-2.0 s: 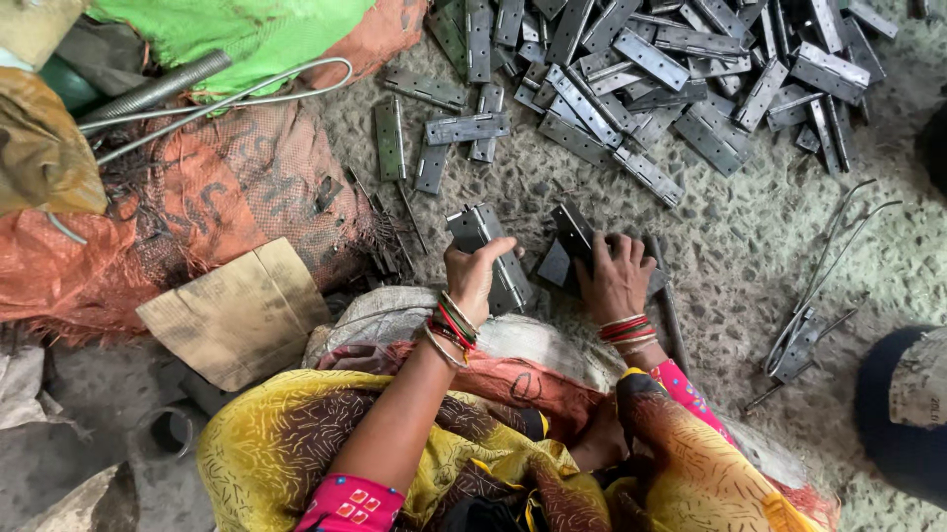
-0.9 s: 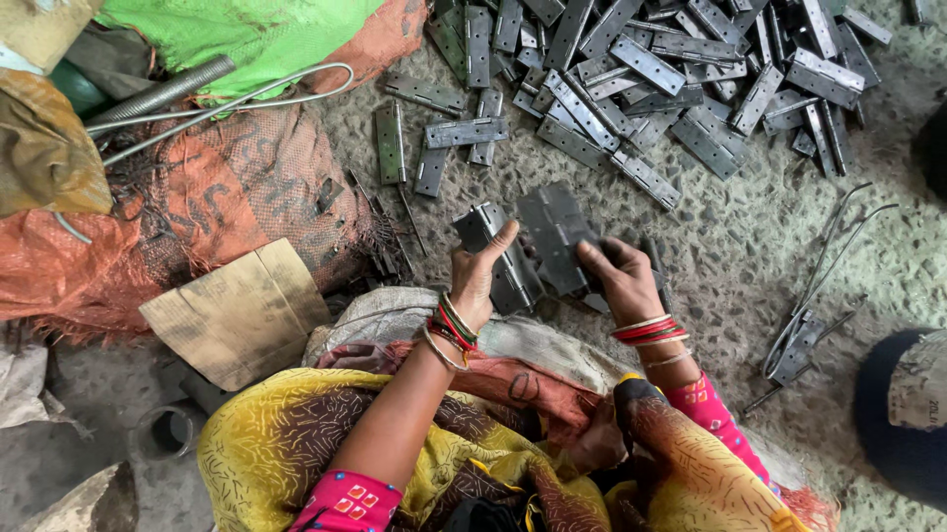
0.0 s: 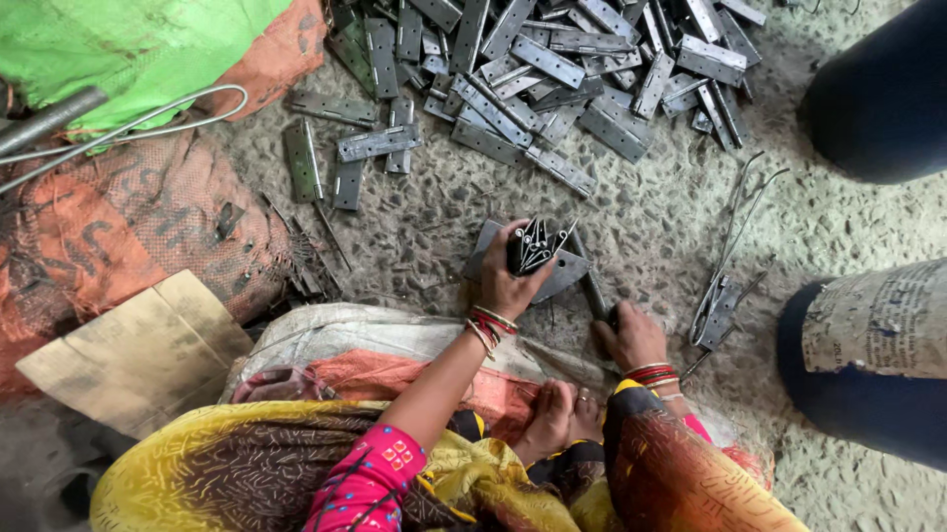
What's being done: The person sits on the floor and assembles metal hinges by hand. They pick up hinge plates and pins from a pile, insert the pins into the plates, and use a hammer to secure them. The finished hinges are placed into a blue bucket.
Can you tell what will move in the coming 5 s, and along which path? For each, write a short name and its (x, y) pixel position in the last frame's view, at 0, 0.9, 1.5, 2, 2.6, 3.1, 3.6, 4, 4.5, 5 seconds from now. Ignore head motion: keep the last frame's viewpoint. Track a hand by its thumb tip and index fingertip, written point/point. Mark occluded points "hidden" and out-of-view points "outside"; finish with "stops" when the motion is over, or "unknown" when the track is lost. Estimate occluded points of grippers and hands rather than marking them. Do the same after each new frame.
steel hammering rod: (595, 293) (679, 251) (581, 240) (551, 250) (599, 221) (544, 255) (543, 249) (651, 225) (671, 224) (649, 221)
right hand: (599, 321)/(620, 316) (674, 289)/(670, 306) (610, 297)/(600, 307) (586, 300)/(588, 306) (612, 287)/(600, 298) (576, 303)/(581, 308) (571, 302)/(586, 310) (629, 294)/(624, 302) (643, 297)/(631, 310) (634, 290)/(624, 301)

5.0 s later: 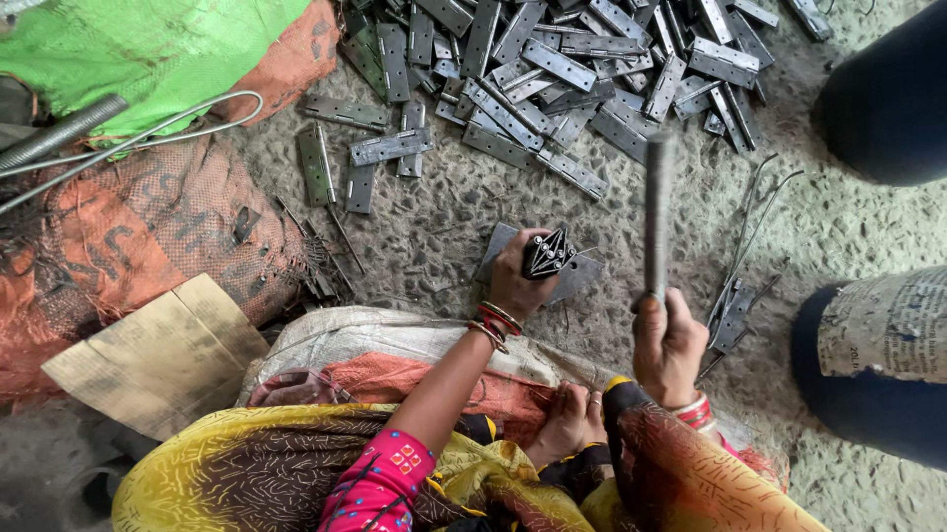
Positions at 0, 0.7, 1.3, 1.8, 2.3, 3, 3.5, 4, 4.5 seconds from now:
stack of metal hinges: (547, 254) (530, 256) (558, 279) (753, 268) outside hidden hidden hidden hidden
steel hammering rod: (656, 229) (610, 289) (637, 289) stops
bent wire hook: (743, 251) (743, 251) (743, 251) (743, 251) (743, 251) (746, 243) (743, 236) (687, 100) (601, 5)
left hand: (558, 259)/(544, 231) (540, 254)/(536, 247) (572, 280)/(577, 272) (561, 236)/(581, 253) (564, 246)/(573, 248) (549, 234)/(551, 227) (550, 235)/(552, 229) (536, 218)/(539, 213) (530, 208)/(536, 202)
right hand: (641, 298)/(631, 308) (621, 309)/(625, 302) (580, 312)/(574, 299) (793, 296)/(740, 266) outside (699, 320)/(731, 326) (739, 281)/(716, 284) (661, 170)/(668, 148) (609, 85)/(619, 63)

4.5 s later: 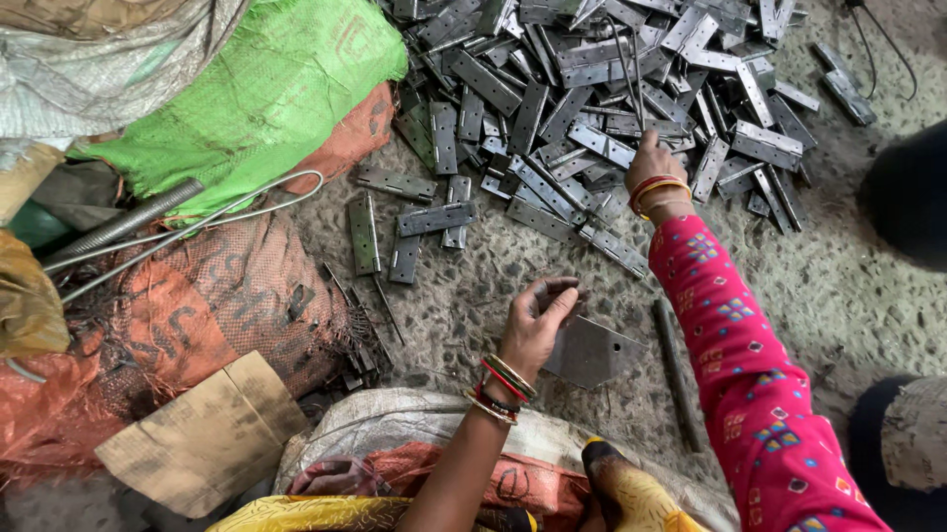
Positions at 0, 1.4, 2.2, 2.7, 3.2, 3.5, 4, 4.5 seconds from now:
bent wire hook: (633, 81) (538, 162) (526, 115) (599, 282) (614, 205) (646, 290) (678, 159) (713, 279)
left hand: (568, 291)/(573, 283) (540, 268)/(544, 260) (532, 261)/(537, 254) (529, 258)/(534, 250) (540, 264)/(544, 256) stops
right hand: (642, 159)/(652, 138) (560, 258)/(559, 208) (547, 208)/(538, 158) (657, 391)/(645, 336) (611, 292)/(611, 282) (673, 398)/(667, 352) (664, 255)/(680, 210) (726, 382)/(737, 330)

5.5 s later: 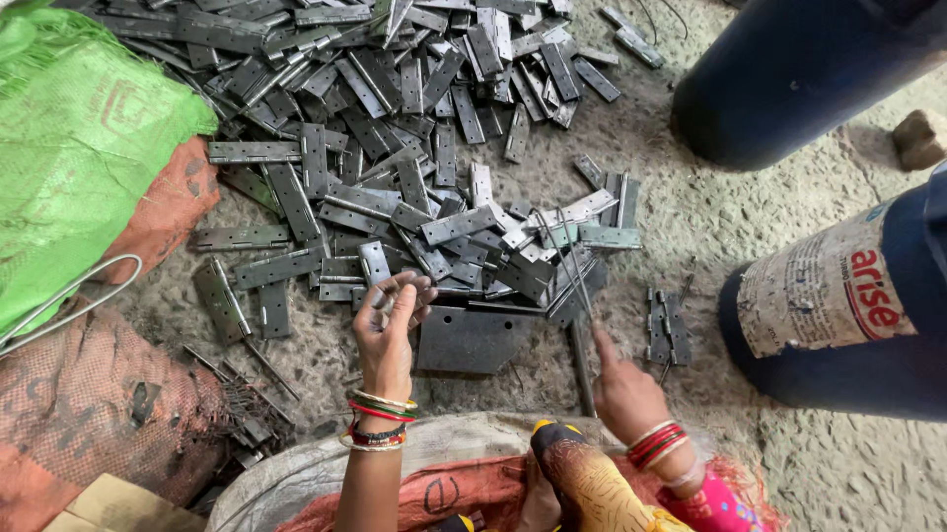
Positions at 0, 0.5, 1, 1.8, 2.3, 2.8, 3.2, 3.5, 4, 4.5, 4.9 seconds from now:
bent wire hook: (571, 269) (624, 240) (623, 259) (709, 286) (702, 295) (695, 304) stops
stack of metal hinges: hidden hidden hidden hidden hidden (579, 261) (430, 358) (433, 355) (424, 359) (395, 364) (414, 364)
metal hinge: hidden hidden hidden hidden hidden hidden (571, 248) (574, 251) (579, 279) (521, 314) (488, 319)
left hand: (408, 291)/(413, 281) (406, 290)/(411, 281) (415, 295)/(419, 285) (426, 304)/(431, 294) (429, 342)/(434, 329) (422, 318)/(435, 313) (430, 327)/(445, 314) (422, 325)/(443, 316) (421, 331)/(433, 320) (392, 335)/(403, 323) (411, 335)/(420, 325)
right hand: (604, 378)/(606, 321) (635, 326)/(638, 276) (640, 350)/(647, 314) (707, 389)/(727, 361) (573, 284)/(581, 292) (580, 273)/(583, 266) (543, 255)/(561, 255) (542, 260)/(588, 239) (584, 265)/(583, 267) (499, 363)/(509, 308) (493, 348)/(494, 332)

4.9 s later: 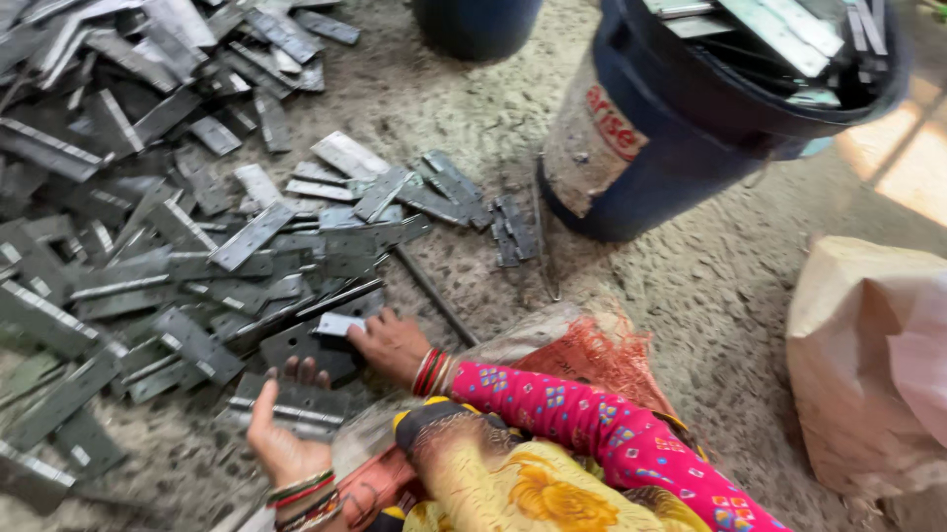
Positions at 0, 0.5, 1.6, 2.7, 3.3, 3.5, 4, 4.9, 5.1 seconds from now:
stack of metal hinges: (289, 408) (293, 395) (298, 398) (266, 419) (282, 407) (278, 410) (273, 418) (278, 415) (278, 410)
metal hinge: (342, 325) (351, 279) (297, 380) (259, 417) hidden hidden hidden hidden hidden
metal hinge: hidden hidden (330, 306) (335, 327) (279, 398) hidden hidden hidden hidden
metal hinge: hidden hidden (227, 301) (227, 301) (227, 301) (224, 302) (258, 304) (313, 328) (272, 405)
left hand: (268, 384)/(274, 369) (280, 373)/(291, 357) (295, 375)/(293, 365) (262, 396)/(259, 388) (269, 393)/(264, 385) (249, 404)/(266, 384) (269, 398)/(267, 387) (254, 403)/(264, 389) (271, 398)/(281, 380)
right hand: (367, 347)/(359, 332) (341, 294)/(351, 281) (351, 304)/(353, 288) (360, 352)/(346, 340) (257, 312)/(272, 288) (249, 319)/(259, 290) (307, 327)/(295, 305) (334, 339)/(326, 325) (314, 319)/(312, 311)

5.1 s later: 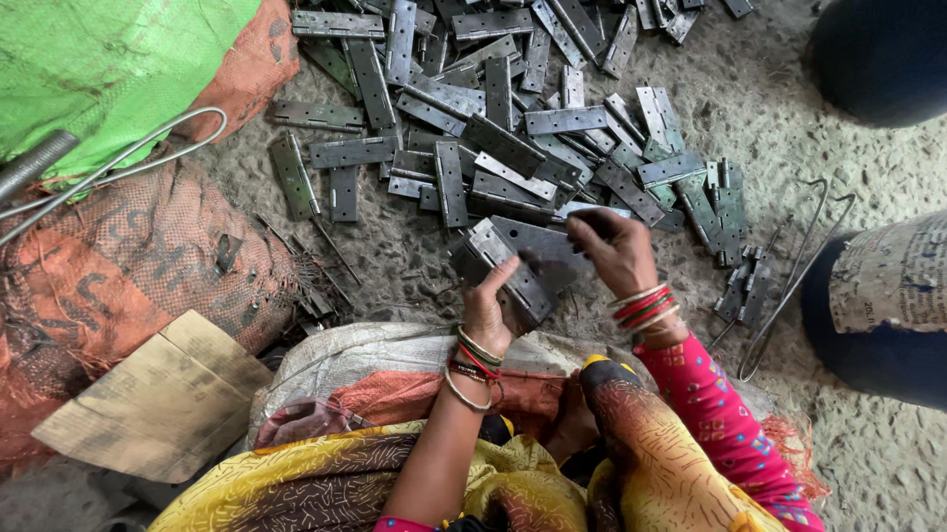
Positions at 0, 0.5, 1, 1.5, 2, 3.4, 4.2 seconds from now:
steel hammering rod: (654, 265) (654, 265) (654, 265) (654, 265) (660, 289) (567, 277) (588, 253)
stack of metal hinges: (502, 273) (501, 278) (501, 277) (506, 249) (554, 250) (548, 238) (552, 247)
metal hinge: (505, 145) (499, 144) (543, 181) hidden hidden hidden hidden
left hand: (509, 262)/(517, 253) (512, 262)/(512, 249) (503, 255)/(512, 248) (542, 262)/(524, 248) (574, 260)/(553, 225) stops
right hand: (576, 227)/(574, 218) (512, 162)/(522, 144) (573, 196)/(570, 191) (607, 306)/(623, 279) (638, 308)/(653, 308) (605, 310)/(610, 283) (612, 288)/(617, 264)

